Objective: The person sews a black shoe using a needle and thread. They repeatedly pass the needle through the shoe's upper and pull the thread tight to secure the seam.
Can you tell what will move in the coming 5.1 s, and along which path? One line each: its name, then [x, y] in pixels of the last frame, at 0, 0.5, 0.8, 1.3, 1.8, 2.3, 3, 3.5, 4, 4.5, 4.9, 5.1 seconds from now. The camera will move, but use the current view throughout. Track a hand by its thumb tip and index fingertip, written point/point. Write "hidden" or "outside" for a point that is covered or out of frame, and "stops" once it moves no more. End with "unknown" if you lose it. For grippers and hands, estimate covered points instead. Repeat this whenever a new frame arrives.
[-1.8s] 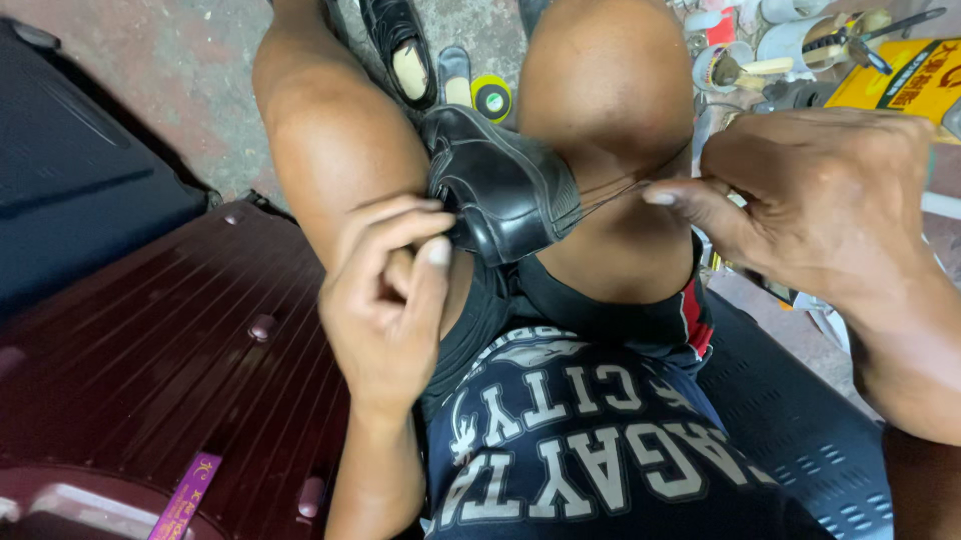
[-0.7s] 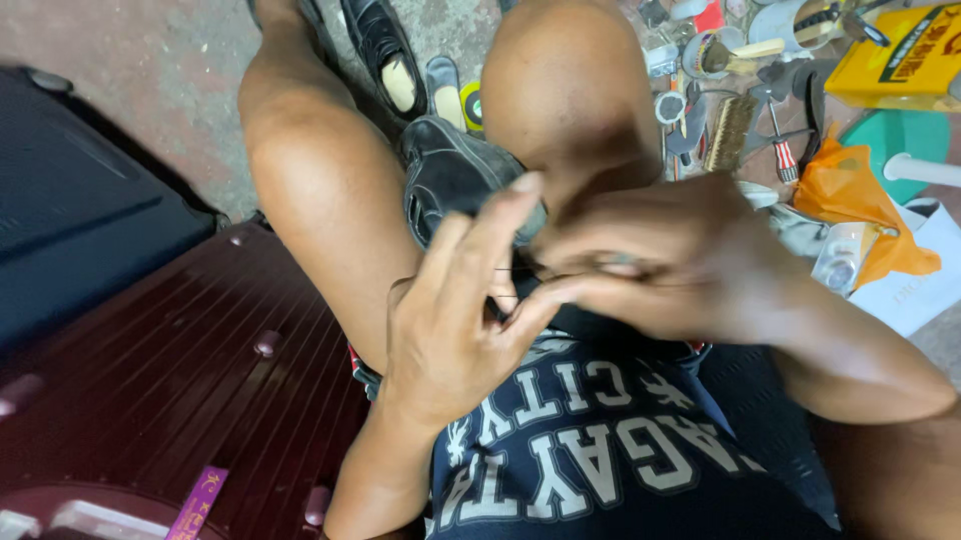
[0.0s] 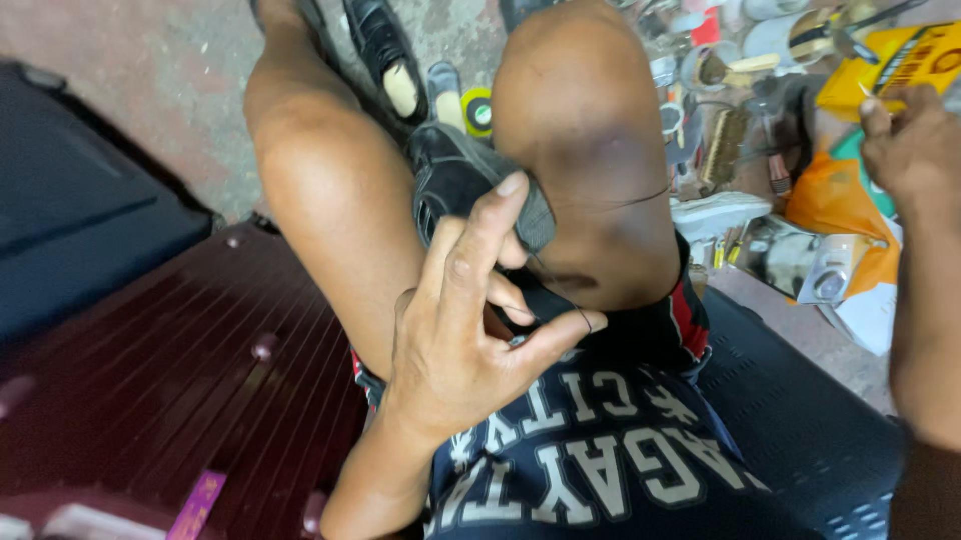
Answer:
black leather shoe with gray sole: [468, 183] [517, 182] [506, 196] [579, 148] [631, 165] [620, 165] [518, 188] [500, 191] [476, 187] [489, 199] [440, 139] [458, 134]
stitching awl needle: [878, 99] [600, 295] [612, 238] [708, 207] [770, 196] [754, 200] [700, 232] [690, 228] [560, 226] [631, 213] [705, 209] [643, 254]
black sewing thread: [616, 206] [619, 262] [597, 248] [567, 229] [544, 215] [591, 201] [653, 184] [644, 168] [636, 152] [640, 145] [644, 139] [644, 139]
left hand: [595, 321]/[501, 181] [544, 312]/[474, 229] [469, 256]/[478, 235] [568, 222]/[521, 265] [370, 240]/[364, 312] [616, 240]/[620, 231] [508, 231]/[517, 243] [501, 252]/[522, 213] [516, 234]/[509, 240] [480, 241]/[504, 213] [499, 227]/[509, 196] [497, 223]/[506, 190]
right hand: [879, 113]/[870, 99] [619, 258]/[576, 216] [580, 280]/[557, 170] [640, 250]/[674, 143] [706, 230]/[733, 131] [688, 235]/[713, 138] [645, 280]/[637, 139] [611, 239]/[630, 227] [514, 218]/[538, 228] [621, 191]/[585, 217] [684, 210]/[660, 173] [609, 247]/[586, 214]

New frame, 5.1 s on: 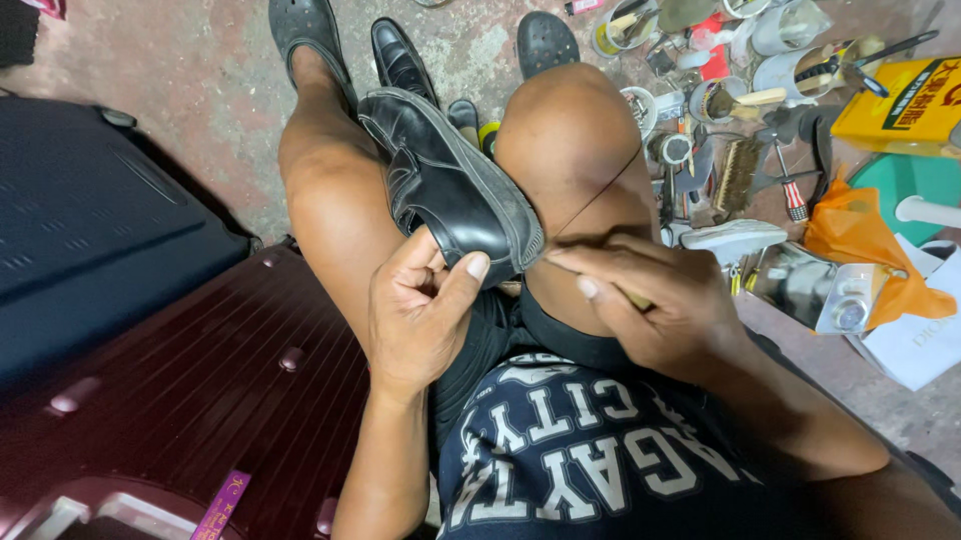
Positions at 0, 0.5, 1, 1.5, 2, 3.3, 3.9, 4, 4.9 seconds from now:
black leather shoe with gray sole: [451, 183] [444, 181] [436, 183] [425, 191] [428, 195] [441, 196] [444, 195] [439, 191] [454, 184]
stitching awl needle: [619, 288] [569, 274] [554, 248] [538, 254] [602, 247] [545, 260] [545, 251] [567, 241] [606, 273]
black sewing thread: [598, 195] [598, 195] [598, 195] [598, 195] [598, 195] [601, 185] [596, 181] [542, 241] [558, 272]
left hand: [484, 259]/[493, 230] [503, 261]/[506, 244] [508, 258]/[505, 244] [459, 275]/[461, 276] [451, 279]/[450, 250] [487, 264]/[501, 256] [482, 263]/[482, 275] [482, 263]/[490, 266] [530, 262]/[525, 248]
right hand: [589, 281]/[566, 252] [598, 282]/[558, 248] [591, 292]/[562, 255] [546, 259]/[554, 255] [583, 248]/[592, 242] [551, 272]/[556, 258] [548, 262]/[573, 262] [563, 252]/[614, 240] [567, 310]/[589, 247]

